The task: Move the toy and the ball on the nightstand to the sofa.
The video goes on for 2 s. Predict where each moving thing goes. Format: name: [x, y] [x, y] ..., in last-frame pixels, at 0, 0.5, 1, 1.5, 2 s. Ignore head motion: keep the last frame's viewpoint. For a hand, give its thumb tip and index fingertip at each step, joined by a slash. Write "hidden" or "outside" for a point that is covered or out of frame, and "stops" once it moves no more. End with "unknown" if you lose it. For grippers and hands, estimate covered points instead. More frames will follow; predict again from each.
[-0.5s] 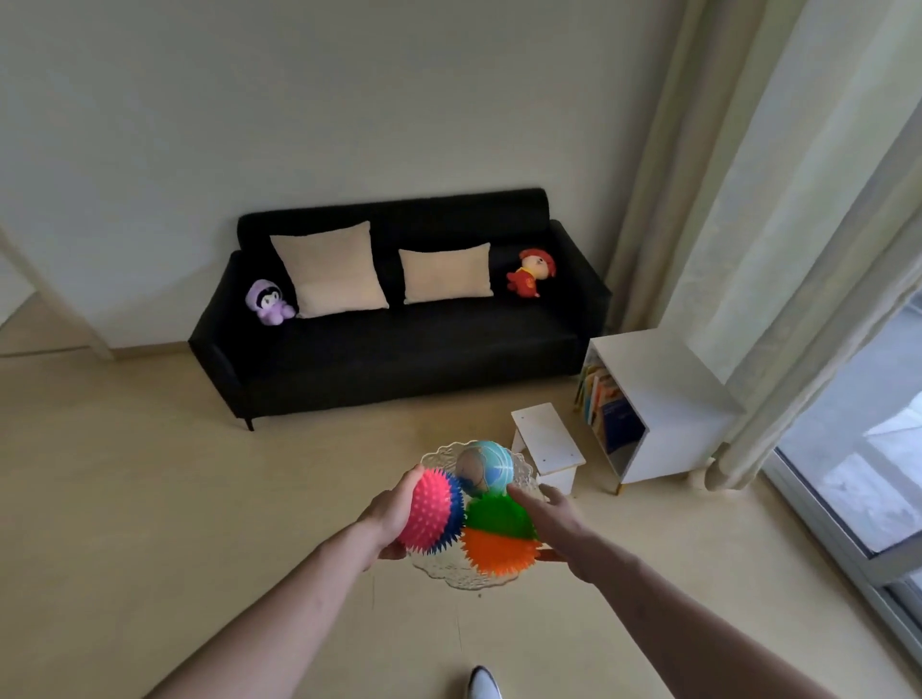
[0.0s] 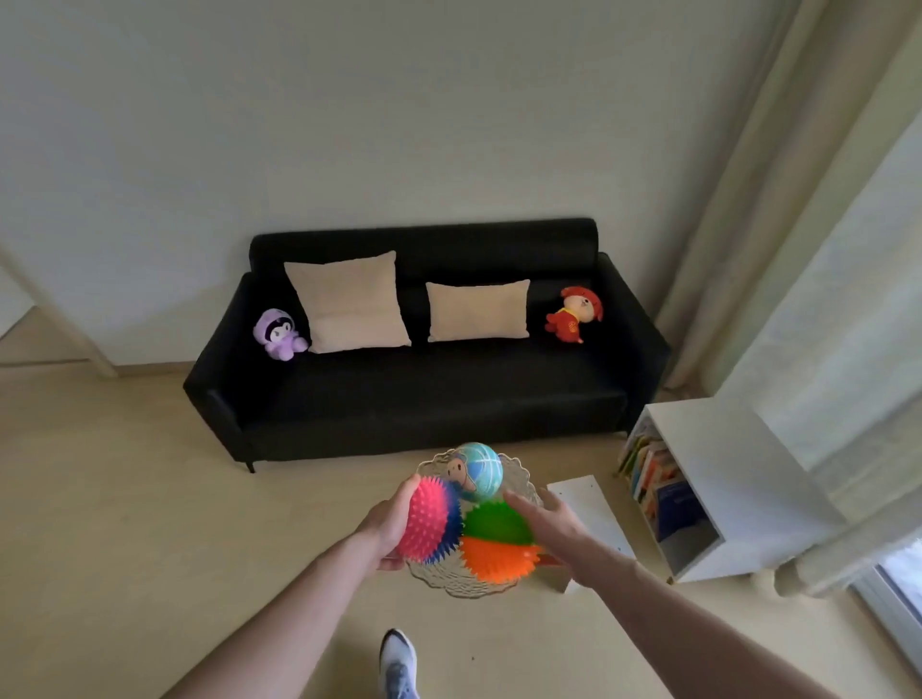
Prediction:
clear glass plate: [473, 522] [440, 377] [446, 315] [441, 314] [432, 346]
pink and blue spiky ball: [429, 519] [410, 372] [423, 315] [423, 315] [417, 346]
green and orange spiky ball: [498, 542] [457, 390] [459, 325] [451, 320] [439, 352]
round blue striped toy: [475, 471] [446, 343] [451, 294] [444, 299] [435, 334]
left hand: [415, 474]/[415, 509] [404, 340]/[402, 372] [417, 290]/[413, 315] [417, 300]/[415, 315] [413, 334]/[408, 347]
right hand: [505, 485]/[534, 488] [463, 350]/[490, 363] [462, 299]/[483, 312] [452, 302]/[466, 315] [442, 336]/[453, 346]

